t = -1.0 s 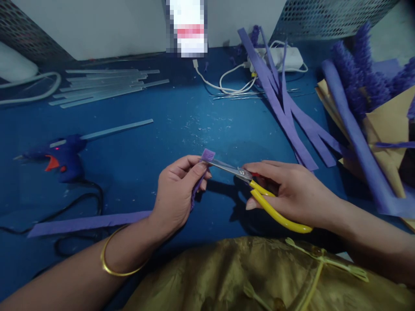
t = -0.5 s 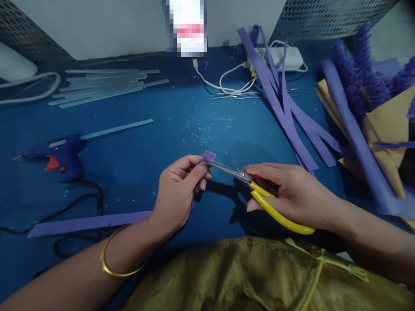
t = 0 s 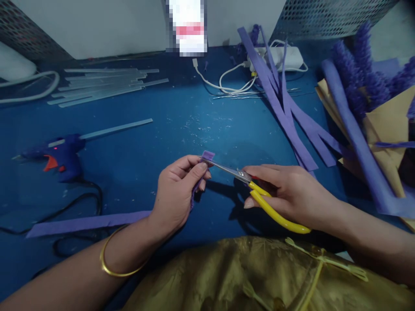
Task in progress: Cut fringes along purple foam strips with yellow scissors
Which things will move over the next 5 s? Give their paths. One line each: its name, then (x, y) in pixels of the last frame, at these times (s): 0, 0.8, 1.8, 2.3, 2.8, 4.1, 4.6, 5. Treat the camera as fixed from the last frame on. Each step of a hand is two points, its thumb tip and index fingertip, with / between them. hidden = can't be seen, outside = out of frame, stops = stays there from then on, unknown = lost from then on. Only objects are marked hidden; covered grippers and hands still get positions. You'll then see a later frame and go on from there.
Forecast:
right hand: (241, 202)/(242, 185) (239, 200)/(249, 195) (241, 196)/(238, 178) (240, 198)/(238, 175) (240, 200)/(237, 178) (242, 200)/(242, 186) (239, 200)/(239, 178) (240, 201)/(242, 184)

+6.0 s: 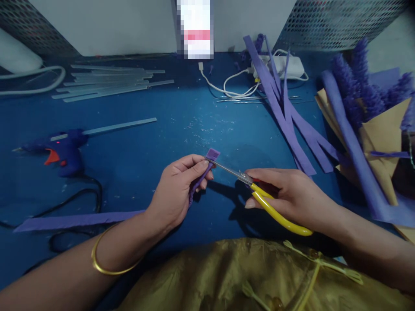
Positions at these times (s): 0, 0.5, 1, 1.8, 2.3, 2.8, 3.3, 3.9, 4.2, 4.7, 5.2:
right hand: (242, 202)/(247, 194) (241, 200)/(244, 186) (240, 202)/(241, 183) (241, 203)/(245, 191) (242, 202)/(246, 191) (241, 200)/(244, 185) (239, 201)/(242, 182) (241, 203)/(245, 190) (241, 203)/(245, 190) (242, 202)/(245, 188) (243, 199)/(245, 186)

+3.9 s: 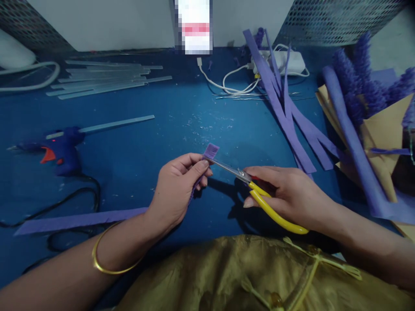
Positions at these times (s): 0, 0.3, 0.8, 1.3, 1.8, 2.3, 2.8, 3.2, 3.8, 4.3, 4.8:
right hand: (240, 201)/(245, 188) (240, 201)/(245, 187) (241, 200)/(245, 186) (242, 197)/(245, 183) (240, 199)/(240, 177) (240, 200)/(241, 181) (241, 201)/(246, 188) (241, 200)/(244, 186) (241, 197)/(244, 182) (240, 198)/(241, 178) (239, 199)/(241, 179)

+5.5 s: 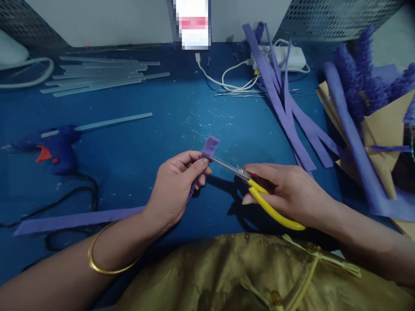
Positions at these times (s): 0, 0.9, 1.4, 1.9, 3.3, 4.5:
right hand: (240, 198)/(242, 181) (236, 195)/(239, 184) (237, 195)/(244, 188) (237, 193)/(239, 179) (238, 197)/(238, 172) (240, 197)/(241, 181)

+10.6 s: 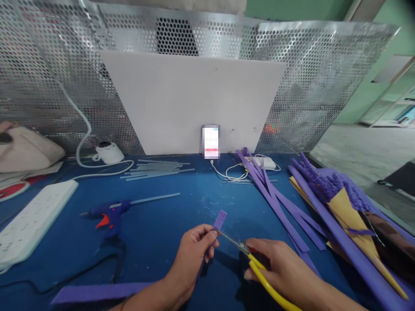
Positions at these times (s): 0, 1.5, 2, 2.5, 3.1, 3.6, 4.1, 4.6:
right hand: (245, 274)/(255, 269) (244, 275)/(247, 262) (244, 274)/(245, 259) (244, 274)/(249, 264) (245, 274)/(243, 252) (245, 274)/(242, 255) (243, 279)/(246, 265) (243, 275)/(250, 268)

